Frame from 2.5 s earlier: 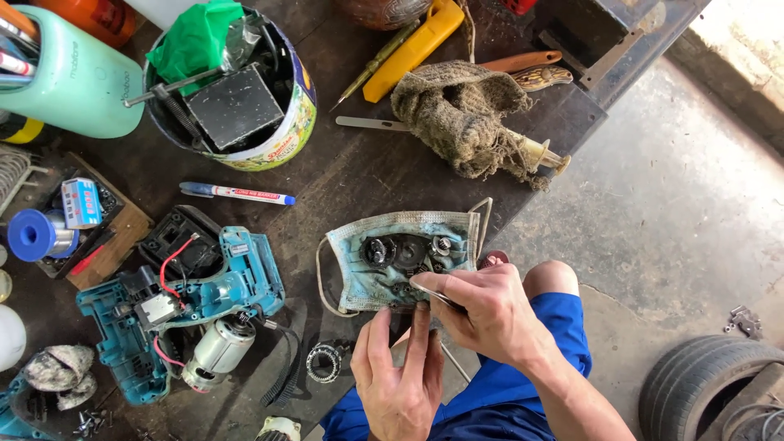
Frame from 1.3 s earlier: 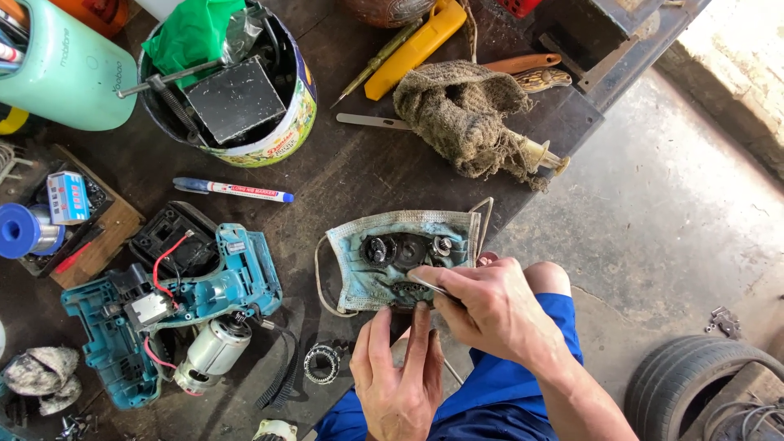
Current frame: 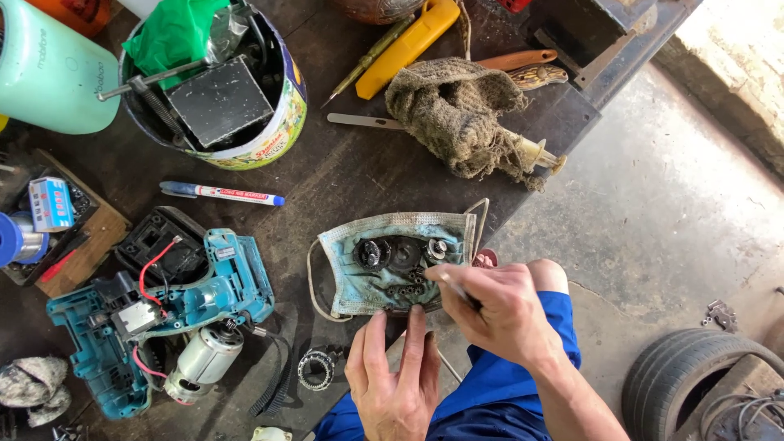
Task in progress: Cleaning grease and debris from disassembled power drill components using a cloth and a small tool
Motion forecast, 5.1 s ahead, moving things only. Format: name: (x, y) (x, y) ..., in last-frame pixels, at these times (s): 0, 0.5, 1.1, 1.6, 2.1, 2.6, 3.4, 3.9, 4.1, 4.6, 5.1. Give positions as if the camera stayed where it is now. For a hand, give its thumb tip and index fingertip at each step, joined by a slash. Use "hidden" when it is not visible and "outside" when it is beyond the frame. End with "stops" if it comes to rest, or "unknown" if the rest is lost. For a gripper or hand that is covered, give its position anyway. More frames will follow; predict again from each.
small metal tweezers: (459, 292) (456, 293) (453, 297) (465, 293) (451, 286) (481, 310) (475, 381) (455, 388) (440, 396) outside outside
black and cream drill gearbox: (271, 435) (271, 435) (271, 435) (271, 435) (271, 435) (271, 435) (271, 435) (271, 435) (271, 435) (271, 435) outside
left hand: (430, 336)/(417, 311) (432, 337)/(418, 312) (431, 334)/(417, 312) (426, 331)/(417, 310) (424, 330)/(418, 310) (430, 341)/(416, 319) (448, 427)/(447, 418) unknown
right hand: (441, 282)/(432, 276) (444, 284)/(436, 281) (448, 284)/(427, 272) (441, 282)/(451, 280) (432, 283)/(430, 275) (444, 303)/(455, 302) (448, 413)/(454, 425) (432, 419)/(424, 415) (417, 431)/(411, 423) outside outside

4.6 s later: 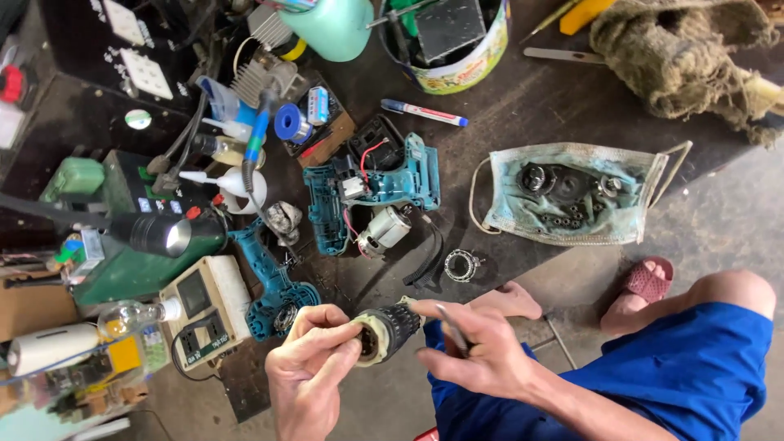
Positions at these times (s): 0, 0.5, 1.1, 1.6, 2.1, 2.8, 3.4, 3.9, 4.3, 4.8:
small metal tweezers: (453, 331) (417, 331) (420, 329) (420, 329) (524, 327) (649, 324) (720, 275) (688, 86) (648, 227) (599, 403)
dirty brown knitted rag: (684, 55) (684, 55) (684, 55) (684, 55) (684, 55) (684, 55) (684, 55) (680, 29) (734, 244) (591, 346)
small metal gear: hidden hidden hidden hidden hidden hidden (609, 249) (531, 268) hidden hidden
left hand: (357, 341)/(361, 323) (353, 336)/(350, 317) (360, 337)/(357, 336) (358, 350)/(360, 336) (499, 355)/(497, 341) (589, 201)/(577, 204) (602, 248)/(611, 243) (528, 269)/(543, 262) (554, 313)/(565, 302) (557, 386)/(558, 386)
right hand: (420, 354)/(412, 308) (388, 365)/(374, 311) (387, 363)/(375, 313) (385, 364)/(373, 314) (499, 353)/(490, 336) (618, 321)/(607, 315) (674, 267)/(666, 258) (686, 86)/(697, 89) outside (548, 397)/(563, 371)

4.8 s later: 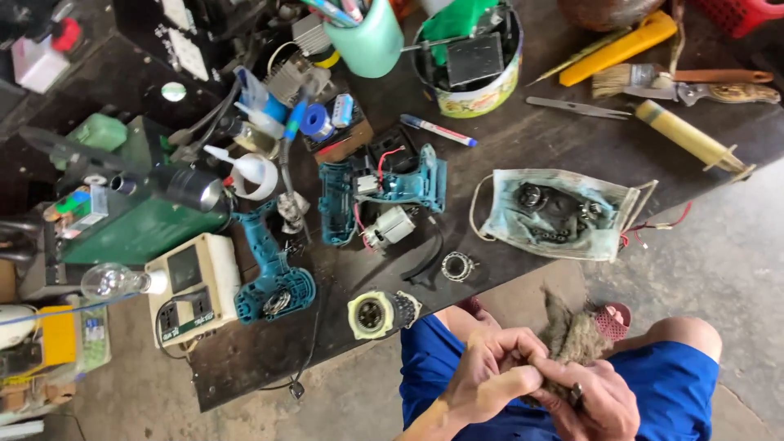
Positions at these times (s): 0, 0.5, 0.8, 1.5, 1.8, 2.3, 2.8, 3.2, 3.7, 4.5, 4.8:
small metal tweezers: (573, 392) (560, 387) (537, 346) (442, 330) (445, 328) (447, 332) (571, 360) (606, 354) (610, 344) (606, 339) (597, 335)
dirty brown knitted rag: (568, 343) (529, 349) (504, 352) (435, 319) (439, 317) (442, 320) (547, 350) (575, 339) (586, 331) (582, 322) (575, 320)
left hand: (538, 374)/(539, 374) (495, 366)/(498, 369) (357, 355)/(367, 357) (375, 316)/(376, 302) (374, 319)/(376, 302) (369, 332)/(376, 306) (539, 314)/(541, 313) (584, 233)/(588, 218) (569, 241)/(572, 233) (560, 242)/(568, 222) (565, 235)/(572, 222)
right hand: (528, 386)/(543, 363) (519, 379)/(521, 364) (510, 347)/(501, 345) (417, 329)/(411, 315) (419, 327)/(415, 312) (423, 333)/(416, 319) (536, 359)/(536, 357) (571, 353)/(576, 357) (577, 341)/(581, 345) (574, 335)/(577, 338) (566, 331)/(570, 334)

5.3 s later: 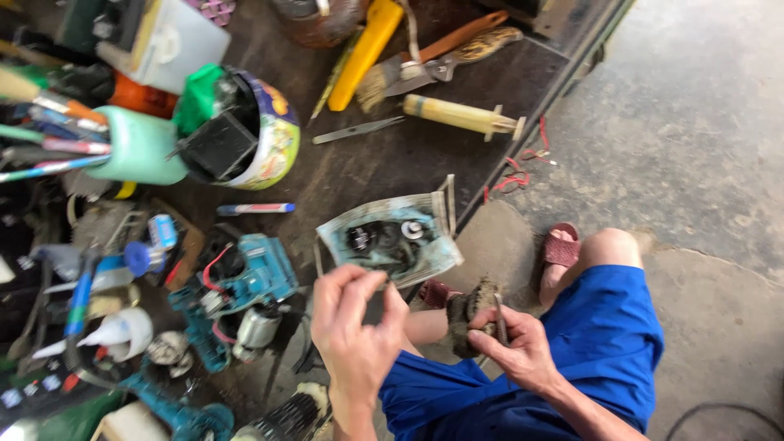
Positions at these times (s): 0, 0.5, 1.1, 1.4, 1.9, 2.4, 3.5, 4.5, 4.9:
small metal tweezers: (500, 322) (476, 335) (469, 350) (467, 348) (466, 347) (478, 343) (497, 324) (472, 347) (480, 342)
dirty brown knitted rag: (474, 318) (445, 337) (437, 349) (438, 350) (435, 349) (452, 343) (470, 321) (436, 351) (451, 345)
left hand: (383, 287)/(383, 282) outside outside outside outside (387, 394)/(385, 389) (399, 280)/(394, 278) outside outside
right hand: (471, 336)/(475, 332) (451, 350)/(454, 344) (442, 365)/(446, 358) (440, 364)/(443, 358) (441, 364)/(443, 358) (454, 358)/(459, 356) (471, 334)/(473, 335) (451, 364)/(450, 358) (457, 357)/(456, 350)

